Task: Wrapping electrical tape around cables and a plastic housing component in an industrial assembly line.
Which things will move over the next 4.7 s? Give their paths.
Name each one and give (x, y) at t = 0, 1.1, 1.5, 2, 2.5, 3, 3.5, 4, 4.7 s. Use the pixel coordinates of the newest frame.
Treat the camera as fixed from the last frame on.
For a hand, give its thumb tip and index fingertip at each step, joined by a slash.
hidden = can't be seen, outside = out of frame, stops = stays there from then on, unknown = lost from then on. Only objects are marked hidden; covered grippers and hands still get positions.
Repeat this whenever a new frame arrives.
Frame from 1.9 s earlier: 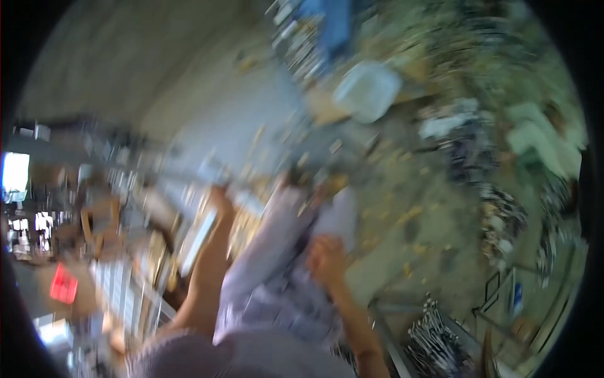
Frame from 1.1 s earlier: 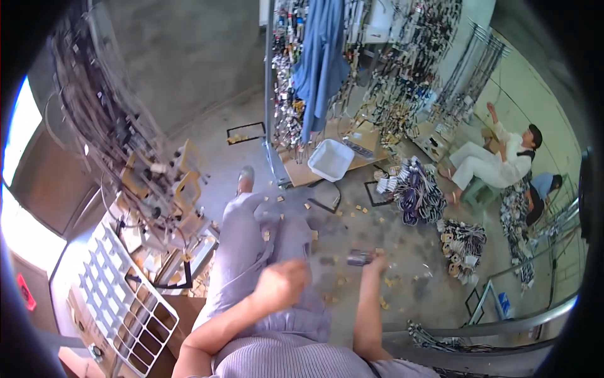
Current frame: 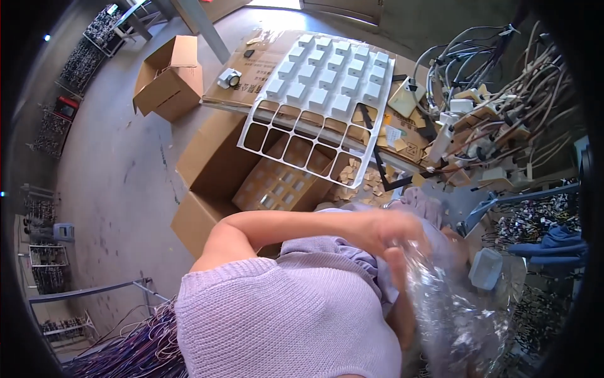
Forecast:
clear plastic sleeve of tape rolls: (444, 301) (222, 41) (220, 28) stops
gray electrical tape roll: hidden hidden (240, 61) (414, 184) (415, 206) (443, 202) (427, 248) (443, 338) (446, 224)
white plastic housing with wires: hidden hidden hidden hidden hidden hidden (443, 204) (427, 218) (413, 209)
left hand: (402, 274)/(406, 259) (234, 53)/(226, 63) (245, 43)/(249, 47) (413, 142)/(433, 153) (410, 205)/(407, 197) (413, 178)/(411, 190) (449, 219)/(452, 185) (421, 228)/(458, 212) (428, 219)/(429, 201)
right hand: (404, 249)/(392, 236) (341, 188)/(336, 184) (344, 191)/(338, 187) (403, 197)/(414, 189) (402, 216)/(422, 200) (431, 207)/(453, 196) (413, 263)/(430, 234) (453, 346)/(450, 355) (434, 234)/(450, 213)

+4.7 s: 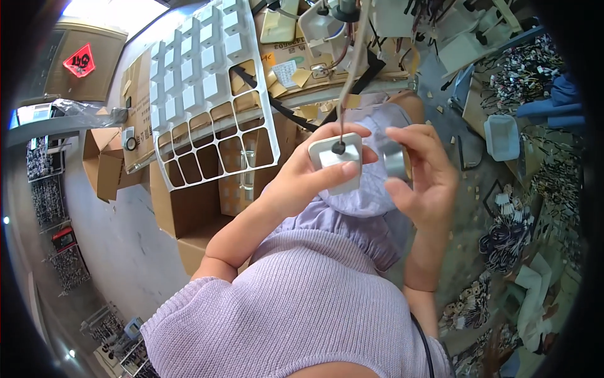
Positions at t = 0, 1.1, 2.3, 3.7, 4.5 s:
gray electrical tape roll: (396, 161) (375, 173) (405, 160) (387, 170) (399, 165)
white plastic housing with wires: (337, 163) (365, 138) (364, 163) (360, 215) (361, 207)
left hand: (360, 171)/(362, 132) (375, 156)/(379, 105) (370, 193)/(384, 182) (383, 159)/(399, 218) (387, 190)/(400, 189)
right hand: (383, 186)/(395, 141) (366, 206)/(387, 126) (400, 172)/(390, 156) (388, 222)/(373, 106) (385, 175)/(407, 99)

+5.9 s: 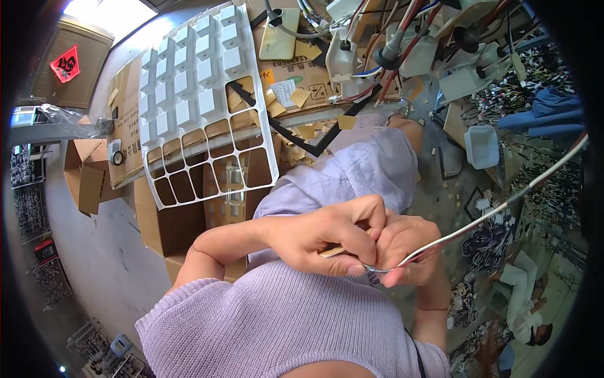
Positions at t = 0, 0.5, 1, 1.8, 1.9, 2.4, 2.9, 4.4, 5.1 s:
gray electrical tape roll: hidden hidden (399, 229) (395, 201) (397, 203) (340, 163) (377, 210) (398, 198) (399, 183)
white plastic housing with wires: (342, 255) (357, 249) hidden hidden hidden hidden hidden hidden hidden
white plastic housing with wires: hidden hidden (288, 63) (362, 187) (364, 186) (373, 172) (353, 260) (351, 246) (366, 154)
left hand: (360, 280)/(363, 273) (358, 274)/(392, 244) (296, 51)/(285, 37) (358, 206)/(388, 155) (358, 205)/(388, 154) (372, 209)/(391, 178) (324, 267)/(370, 306) (330, 245)/(378, 287) (369, 169)/(362, 132)
right hand: (387, 294)/(392, 274) (501, 300)/(475, 302) (452, 250)/(391, 216) (380, 226)/(392, 178) (386, 232)/(386, 184) (404, 199)/(401, 134) (378, 243)/(359, 219) (403, 242)/(380, 204) (384, 193)/(393, 161)

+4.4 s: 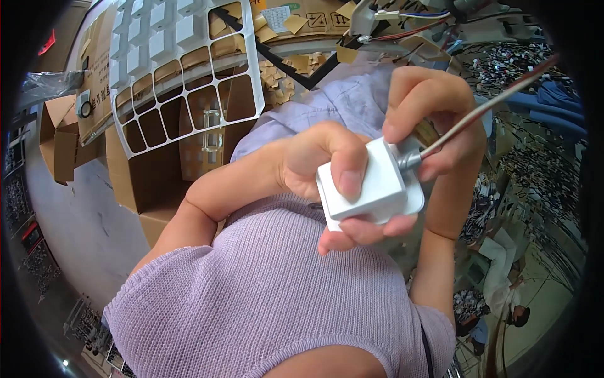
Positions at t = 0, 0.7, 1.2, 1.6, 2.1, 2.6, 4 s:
gray electrical tape roll: (420, 134) (414, 120) (407, 91) (429, 104) (395, 90) (365, 63) hidden
white plastic housing with wires: (368, 184) (374, 86) (361, 146) (358, 112) (371, 144) (348, 100) (382, 206)
left hand: (341, 182)/(398, 240) (375, 105)/(372, 60) (389, 102)/(408, 179) (375, 83)/(405, 115) (401, 135)/(408, 140) (380, 108)/(379, 95) (378, 162)/(388, 196)
right hand: (421, 187)/(398, 138) (397, 129)/(408, 96) (419, 190)/(384, 60) (410, 116)/(412, 93) (406, 130)/(410, 33) (400, 130)/(403, 93) (484, 166)/(467, 183)

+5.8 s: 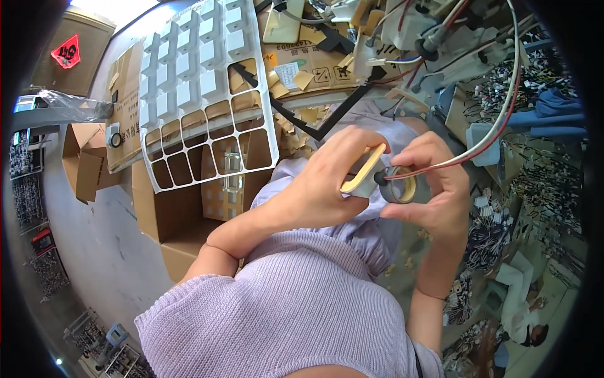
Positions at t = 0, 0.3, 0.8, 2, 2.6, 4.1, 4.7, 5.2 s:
gray electrical tape roll: (397, 185) (408, 151) (410, 180) (392, 177) (334, 152) (385, 148) (366, 154) (392, 187)
white plastic housing with wires: (365, 174) (334, 166) (306, 122) (358, 170) (360, 130) (365, 193) (365, 199) (366, 227)
left hand: (362, 193)/(383, 149) (343, 193)/(372, 160) (330, 148)/(339, 93) (368, 188)/(378, 145) (374, 166)/(376, 132) (372, 206)/(398, 208) (369, 208)/(395, 214) (357, 214)/(389, 267)
right hand: (386, 210)/(400, 158) (388, 179)/(404, 131) (403, 211)/(404, 156) (378, 200)/(390, 157) (360, 227)/(373, 145) (397, 164)/(385, 164) (400, 197)/(392, 121) (406, 212)/(385, 178)

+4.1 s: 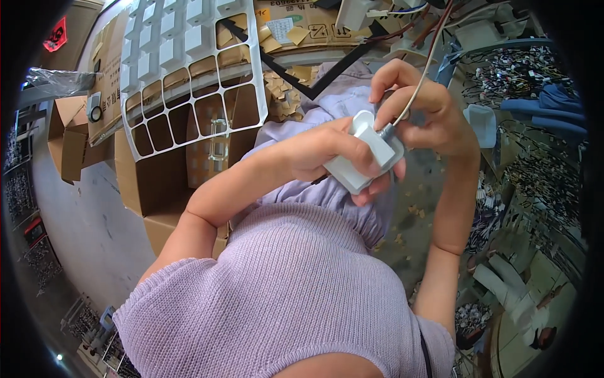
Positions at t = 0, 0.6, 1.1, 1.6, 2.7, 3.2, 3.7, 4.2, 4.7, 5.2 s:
gray electrical tape roll: (387, 109) (368, 110) (395, 150) (362, 87) hidden (375, 106) (397, 148) (498, 107) (518, 126) (518, 145)
white plastic housing with wires: (364, 155) (364, 162) (366, 192) (353, 117) (361, 155) (354, 152) (330, 121) (287, 94) hidden hidden
white plastic housing with wires: hidden hidden hidden hidden hidden hidden hidden hidden (485, 118) (440, 85)
left hand: (373, 170)/(400, 176) (369, 172)/(396, 182) (356, 176)/(391, 241) (370, 140)/(368, 123) (388, 145)/(391, 152) (374, 128)/(382, 135) (357, 139)/(354, 132) (291, 83)/(287, 50) (439, 109)/(446, 28) (455, 109)/(479, 75)
right hand: (399, 128)/(386, 126) (407, 160)/(397, 79) (409, 180)/(388, 139) (419, 136)/(385, 111) (365, 105)/(365, 78) (373, 127)/(383, 116) (369, 142)/(372, 134) (507, 106)/(503, 90) (530, 108)/(494, 113) (534, 133)/(526, 111)

